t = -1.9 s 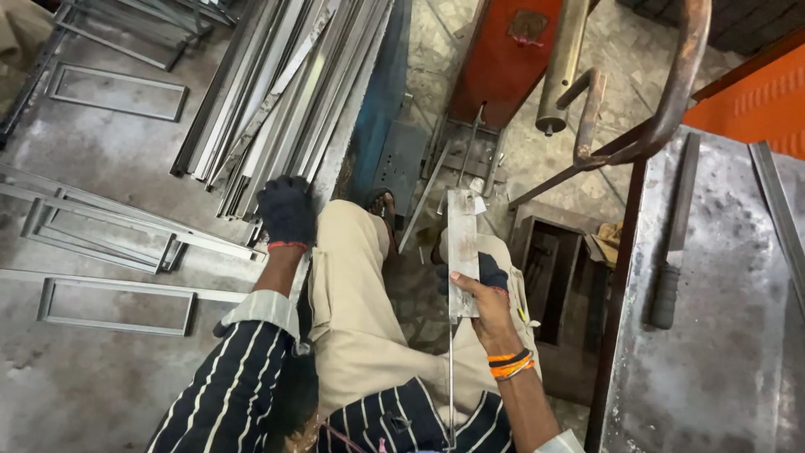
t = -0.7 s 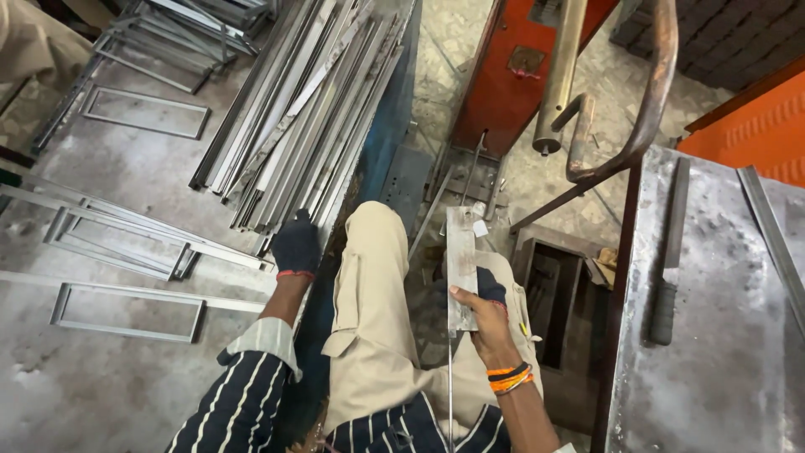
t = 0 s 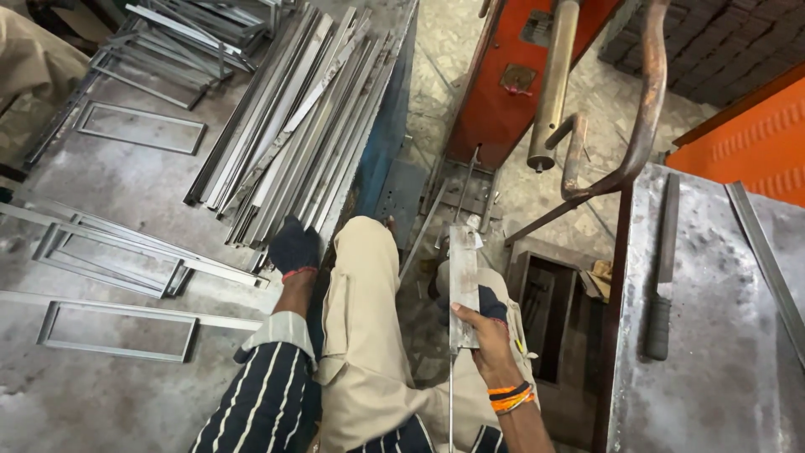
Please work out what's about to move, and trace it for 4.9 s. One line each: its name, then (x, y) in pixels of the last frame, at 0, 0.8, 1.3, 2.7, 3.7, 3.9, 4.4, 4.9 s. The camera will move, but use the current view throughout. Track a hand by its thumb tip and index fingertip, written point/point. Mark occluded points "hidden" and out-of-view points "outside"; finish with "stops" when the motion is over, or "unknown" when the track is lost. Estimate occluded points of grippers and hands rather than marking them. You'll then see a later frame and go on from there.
flat metal jig plate with thin rod: (463, 287) (456, 282) (449, 276) (446, 283) (449, 287) (446, 287) (438, 290) (439, 291)
long light-grey metal strip: hidden hidden hidden hidden (323, 125) (293, 93) (256, 112) (263, 117)
left hand: (311, 228)/(296, 225) (350, 137)/(355, 125) (341, 124)/(345, 113) (303, 194)/(301, 176) (329, 174)/(324, 192) (299, 154)/(295, 171) (258, 142)/(231, 131) (325, 209)/(314, 197)
right hand: (458, 308)/(455, 301) (451, 301)/(454, 301) (445, 292)/(448, 284) (442, 307)/(439, 299) (444, 310)/(440, 302) (441, 311)/(440, 305) (433, 313)/(431, 308) (434, 315)/(431, 310)

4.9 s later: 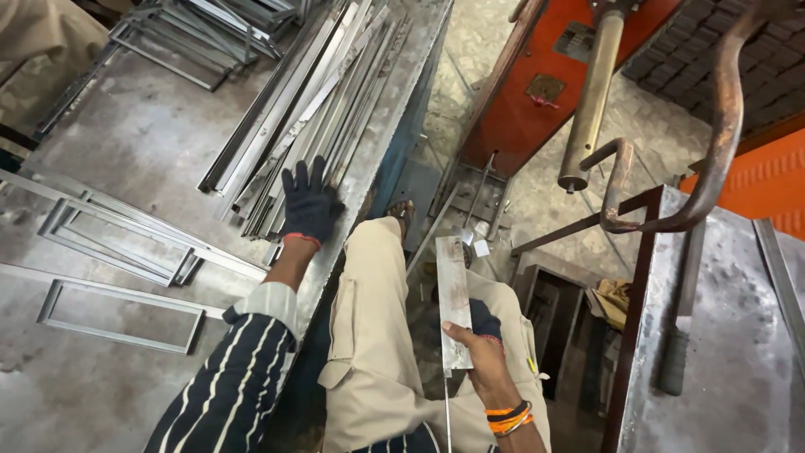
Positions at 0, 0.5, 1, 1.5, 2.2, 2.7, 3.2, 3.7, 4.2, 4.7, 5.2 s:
flat metal jig plate with thin rod: (454, 302) (449, 300) (446, 281) (452, 208) (431, 215) (330, 272) (340, 283) (352, 277) (372, 278) (475, 289) (589, 328)
rectangular metal frame with long side rail: (122, 315) (122, 315) (122, 315) (122, 315) (122, 315) (122, 315) (125, 323) (152, 325) (275, 187) (434, 217) (562, 268)
long tarnished metal channel strip: hidden hidden (386, 145) (445, 113) (425, 234) (320, 261) (337, 284) (348, 275) (363, 268) (469, 276) (584, 326)
left hand: (342, 206)/(332, 193) (324, 247)/(319, 234) (379, 187)/(385, 199) (441, 227)/(439, 228) (422, 203)/(423, 193) (284, 205)/(313, 212) (143, 299)/(140, 293) (147, 302)/(145, 296) (251, 182)/(224, 147) (412, 197)/(412, 176) (545, 277)/(541, 234)
right hand: (448, 327)/(444, 320) (445, 325)/(441, 315) (445, 303)/(441, 297) (452, 267)/(450, 247) (436, 263)/(431, 261) (365, 296)/(345, 306) (371, 305)/(353, 335) (383, 297)/(361, 326) (393, 309)/(364, 327) (482, 313)/(476, 289) (579, 390)/(552, 405)

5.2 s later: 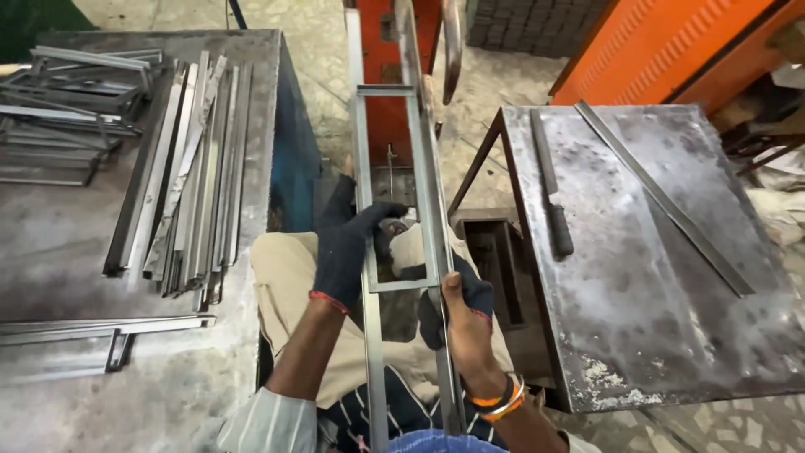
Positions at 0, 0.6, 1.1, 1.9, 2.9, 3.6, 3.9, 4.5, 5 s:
flat metal jig plate with thin rod: (439, 226) (454, 253) (458, 196) (453, 161) (451, 122) hidden hidden (251, 359) (243, 311)
rectangular metal frame with long side rail: (395, 189) (420, 206) (432, 147) (426, 110) (420, 59) (418, 198) (410, 208) (147, 358) outside
long tarnished metal channel strip: (435, 226) (452, 227) (465, 172) (459, 138) (448, 86) (454, 207) (445, 221) (134, 367) outside
left hand: (385, 201)/(378, 173) (397, 230)/(373, 174) (403, 176)/(385, 124) (399, 165)/(400, 152) (403, 99)/(407, 95) (383, 249)/(389, 231) (380, 258)/(386, 239) (169, 369)/(162, 366) outside
right hand: (450, 276)/(440, 300) (465, 313)/(441, 314) (460, 244)/(440, 247) (454, 195)/(441, 184) (465, 130)/(455, 150) (431, 312)/(427, 287) (438, 309)/(430, 291) (278, 367)/(311, 359) (265, 336)/(257, 324)

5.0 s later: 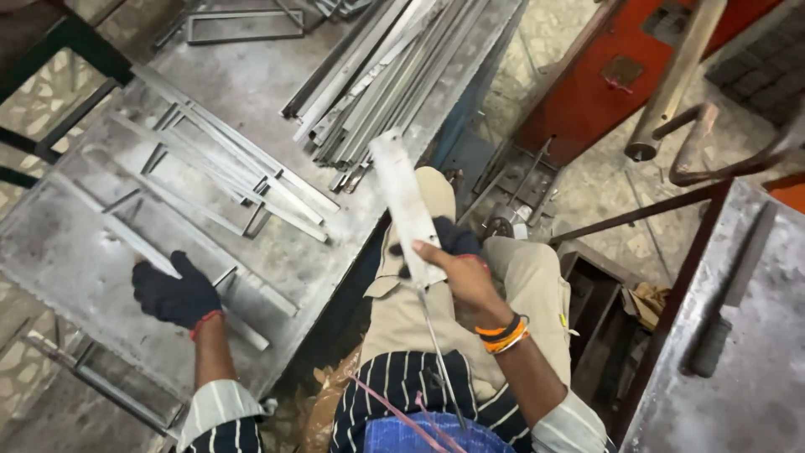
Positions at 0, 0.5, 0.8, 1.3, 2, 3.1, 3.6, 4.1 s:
flat metal jig plate with thin rod: (407, 211) (489, 195) (487, 200) (482, 202) (485, 210) (539, 132) (538, 146) (421, 188)
long tarnished metal channel strip: (195, 234) (199, 216) stops
long shiny metal channel strip: hidden hidden hidden hidden hidden (559, 54) (523, 157) (408, 175)
left hand: (180, 252)/(140, 264) (399, 156)/(400, 141) (397, 162)/(387, 147) (390, 169)/(389, 146) (405, 186)/(395, 167) (523, 172)/(518, 156) (474, 153)/(498, 169) (391, 125)/(411, 134)
right hand: (415, 244)/(408, 229) (479, 222)/(477, 208) (478, 228)/(468, 224) (473, 231)/(464, 227) (474, 233)/(475, 218) (523, 188)/(523, 180) (528, 186)/(521, 189) (439, 203)/(430, 201)

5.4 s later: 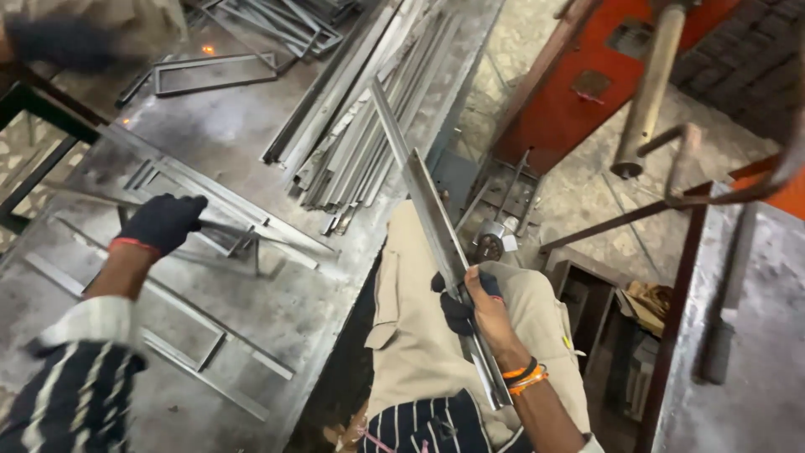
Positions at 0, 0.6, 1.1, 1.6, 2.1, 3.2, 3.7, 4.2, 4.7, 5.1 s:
flat metal jig plate with thin rod: (438, 226) (484, 228) (548, 240) (641, 299) (653, 289) (698, 196) (693, 178) hidden hidden hidden
rectangular metal frame with long side rail: (191, 235) (454, 162) (554, 216) (695, 260) (714, 249) (773, 153) (764, 130) (753, 229) (677, 295) (656, 252)
long shiny metal channel strip: (435, 239) (495, 232) (566, 249) (686, 299) (712, 291) (767, 198) (774, 176) (758, 277) (699, 326) (673, 285)
left hand: (191, 218)/(205, 211) (423, 135)/(414, 103) (505, 179)/(506, 130) (621, 252)/(608, 183) (619, 241)/(630, 217) (668, 153)/(675, 149) (675, 138)/(678, 133) (637, 214)/(637, 217) (583, 275)/(587, 285) (570, 248)/(572, 256)
right hand: (475, 265)/(441, 288) (493, 271)/(457, 277) (556, 296)/(523, 297) (624, 361)/(599, 351) (637, 349)/(612, 316) (685, 235)/(670, 224) (679, 219)/(644, 225) (633, 318)/(616, 294) (578, 386)/(552, 356) (577, 319)/(558, 306)

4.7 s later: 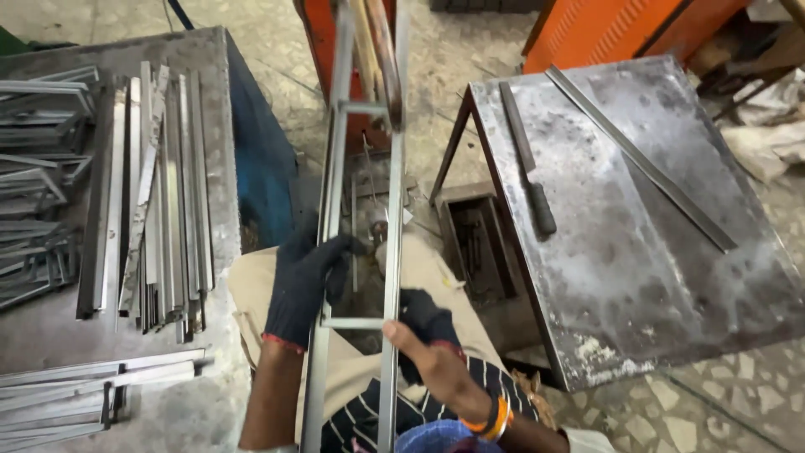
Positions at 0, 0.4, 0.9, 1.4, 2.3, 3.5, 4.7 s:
flat metal jig plate with thin rod: hidden hidden (272, 241) (240, 313) (293, 253) (301, 260) (305, 265)
rectangular metal frame with long side rail: (361, 215) (332, 192) (208, 251) (30, 413) outside stops
long shiny metal channel strip: (395, 226) (365, 207) (246, 251) (82, 378) outside stops
left hand: (342, 233)/(353, 237) (323, 217)/(335, 221) (226, 266)/(231, 261) (56, 408)/(47, 406) (202, 267)/(198, 262) (237, 282)/(222, 270) (215, 291)/(198, 281)
right hand: (388, 321)/(381, 306) (372, 267)/(368, 262) (284, 269)/(312, 272) (261, 332)/(276, 326) (304, 283)/(299, 276) (309, 288)/(302, 286) (308, 291)/(305, 275)

